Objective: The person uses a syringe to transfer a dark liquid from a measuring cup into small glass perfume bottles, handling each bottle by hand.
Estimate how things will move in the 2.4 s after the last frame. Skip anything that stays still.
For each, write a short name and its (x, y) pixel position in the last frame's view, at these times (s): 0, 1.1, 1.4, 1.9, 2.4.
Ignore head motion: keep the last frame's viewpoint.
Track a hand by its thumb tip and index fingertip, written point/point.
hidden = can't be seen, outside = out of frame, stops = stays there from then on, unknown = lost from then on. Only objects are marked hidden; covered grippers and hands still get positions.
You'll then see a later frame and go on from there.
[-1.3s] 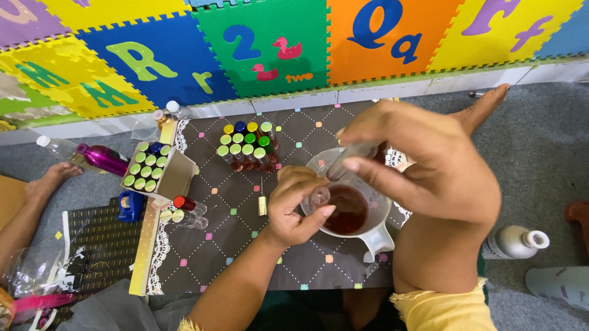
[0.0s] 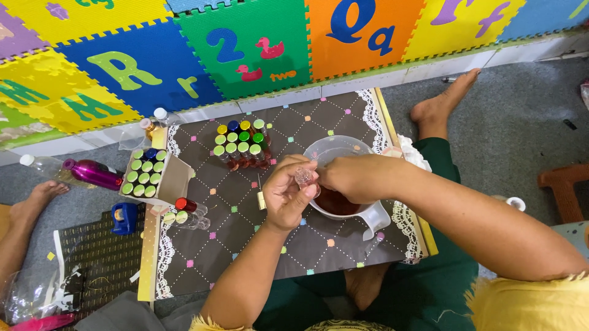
clear plastic syringe: hidden (351, 131) (340, 130) (330, 141) (331, 144)
small glass perfume bottle: (304, 178) (320, 176) stops
left hand: (313, 187)/(314, 166) (332, 181)/(325, 161) (333, 182)/(324, 164) (333, 183)/(324, 170) (334, 184)/(324, 169)
right hand: (339, 186)/(337, 191) (352, 131)/(335, 114) (343, 128)/(326, 100) (336, 142)/(317, 112) (340, 137)/(318, 116)

